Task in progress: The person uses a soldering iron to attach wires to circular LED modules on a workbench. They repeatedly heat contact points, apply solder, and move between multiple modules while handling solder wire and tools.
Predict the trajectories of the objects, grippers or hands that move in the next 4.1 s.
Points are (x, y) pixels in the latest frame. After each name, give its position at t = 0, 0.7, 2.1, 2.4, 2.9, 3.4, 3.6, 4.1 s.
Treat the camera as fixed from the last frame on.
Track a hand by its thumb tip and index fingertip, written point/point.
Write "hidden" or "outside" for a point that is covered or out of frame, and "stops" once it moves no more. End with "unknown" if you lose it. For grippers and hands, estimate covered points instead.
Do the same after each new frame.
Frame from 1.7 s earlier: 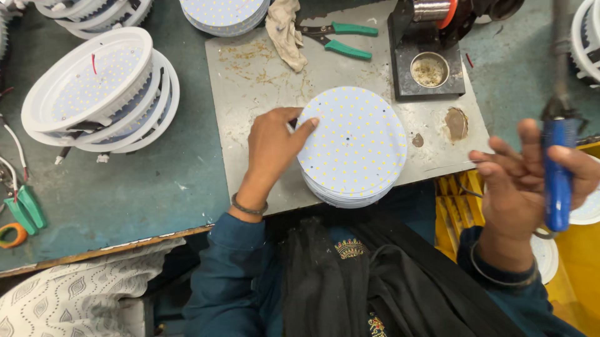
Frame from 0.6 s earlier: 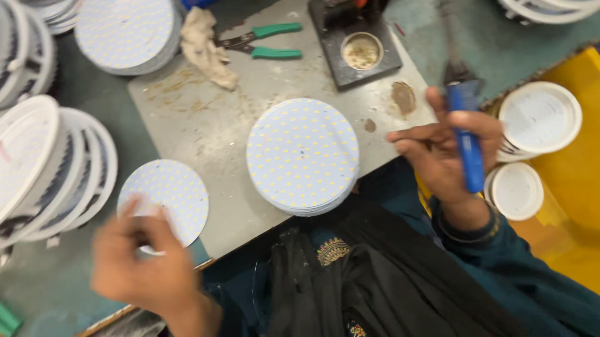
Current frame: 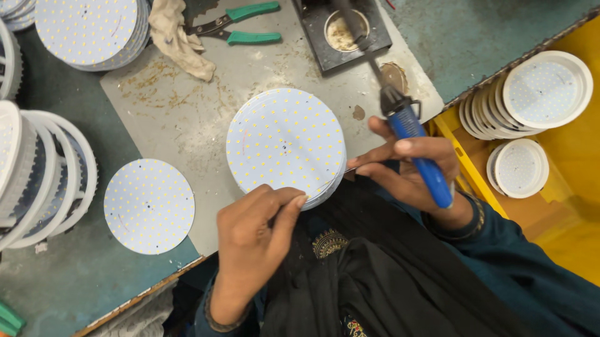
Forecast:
blue-handled soldering iron: (401, 114) (396, 91) (388, 117) (383, 126) (376, 130) (391, 122) (405, 111) (412, 91)
round white LED board: (285, 147) (285, 147) (285, 147) (285, 147) (285, 147) (285, 147) (285, 147) (276, 157)
thin solder wire: (319, 187) (255, 188) (258, 173) (259, 176) (260, 180) (258, 183) (242, 207) (240, 221)
left hand: (301, 195)/(298, 193) (248, 195)/(242, 196) (255, 183)/(249, 188) (254, 185)/(248, 191) (256, 190)/(250, 196) (256, 191)/(248, 193) (238, 216)/(232, 219) (230, 228)/(232, 228)
right hand: (360, 170)/(398, 143) (404, 126)/(409, 104) (401, 101)/(415, 94) (392, 115)/(400, 108) (384, 117)/(393, 110) (409, 108)/(416, 99) (434, 93)/(439, 88) (451, 77)/(447, 80)

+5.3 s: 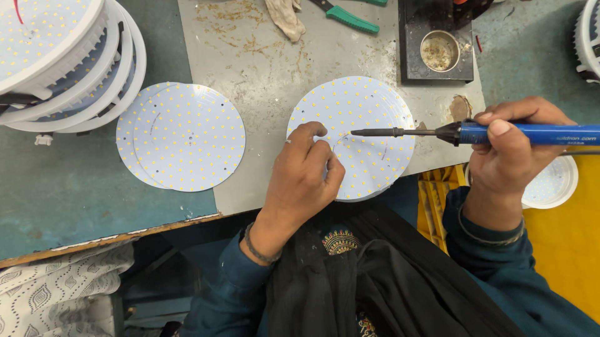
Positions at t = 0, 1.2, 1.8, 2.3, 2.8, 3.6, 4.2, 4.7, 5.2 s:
blue-handled soldering iron: (473, 133) (462, 146) (463, 147) (457, 148) (453, 146) (449, 146) (514, 124) (490, 130) (416, 137)
round white LED board: (349, 139) (349, 139) (349, 139) (349, 139) (349, 139) (336, 137) (219, 162) (189, 145) (189, 145)
thin solder wire: (337, 145) (336, 153) (340, 149) (338, 150) (306, 190) (317, 199) (168, 196) (329, 158) (386, 164)
left hand: (332, 156)/(326, 156) (332, 162)/(326, 162) (337, 160)/(330, 157) (336, 158)/(329, 156) (304, 198)/(297, 198) (312, 204)/(307, 202) (172, 190)/(174, 195) (321, 168)/(325, 158) (373, 169)/(379, 170)
right hand: (505, 121)/(496, 125) (486, 138)/(487, 139) (486, 141)/(492, 138) (476, 139)/(480, 137) (473, 140)/(472, 139) (466, 140)/(493, 127) (571, 130)/(556, 132) (540, 128)/(534, 118) (390, 164)/(412, 156)

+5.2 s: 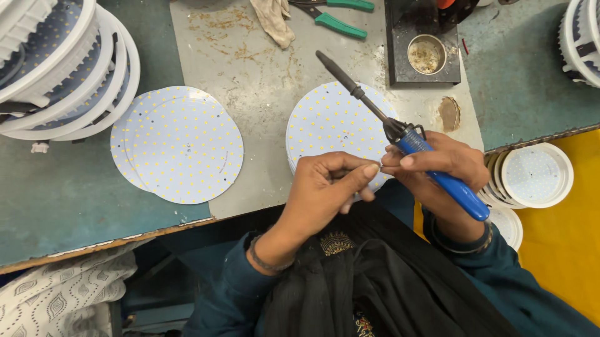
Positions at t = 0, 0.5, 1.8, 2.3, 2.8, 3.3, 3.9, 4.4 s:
blue-handled soldering iron: (408, 139) (405, 127) (462, 134) (464, 139) (451, 144) (478, 133) (486, 123) (458, 140)
round white LED board: (341, 134) (341, 134) (341, 134) (341, 134) (341, 134) (340, 140) (214, 159) (181, 152)
thin solder wire: (380, 166) (333, 176) (337, 165) (335, 166) (333, 161) (311, 190) (160, 203) (323, 165)
left hand: (367, 171)/(374, 172) (317, 186)/(315, 182) (326, 182)/(318, 182) (323, 186)/(315, 185) (324, 175)/(316, 176) (307, 198)/(300, 196) (161, 205)/(162, 206) (313, 181)/(309, 179)
right hand: (384, 166)/(404, 157) (390, 153)/(402, 148) (474, 119)/(476, 121) (485, 128)/(488, 130) (460, 133)/(465, 134) (515, 121)/(514, 128) (519, 118)/(518, 123) (478, 128)/(477, 132)

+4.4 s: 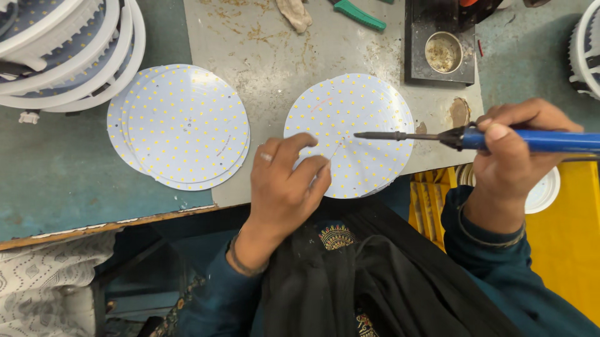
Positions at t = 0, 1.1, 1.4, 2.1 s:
blue-handled soldering iron: (476, 139) (466, 143) (453, 146) (575, 141)
thin solder wire: (336, 152) (337, 147) (335, 151) (373, 123)
left hand: (323, 168)/(319, 166) (327, 159)/(321, 159) (328, 159)/(322, 159) (366, 132)/(362, 127)
right hand: (501, 128)/(497, 132) (489, 134)/(498, 130) (467, 136)/(468, 134) outside

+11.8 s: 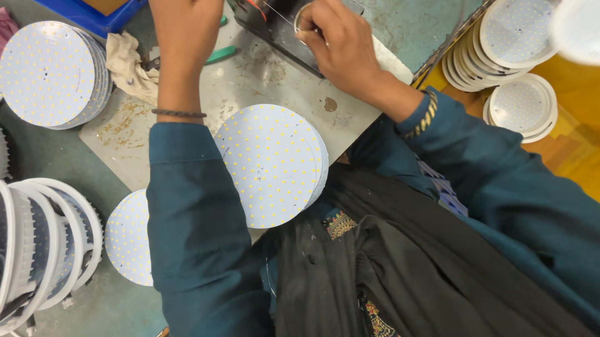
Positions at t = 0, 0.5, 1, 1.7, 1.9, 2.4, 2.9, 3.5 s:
blue-handled soldering iron: hidden hidden hidden hidden hidden outside outside (347, 25)
round white LED board: (262, 167) (262, 167) (262, 167) (262, 167) (262, 167) (262, 167) (266, 167) (156, 247)
thin solder wire: (281, 17) hidden hidden (311, 160) (301, 160) (225, 221) (227, 223) (159, 293)
black soldering stand with solder spool: (286, 23) (300, 38) (296, 17) stops

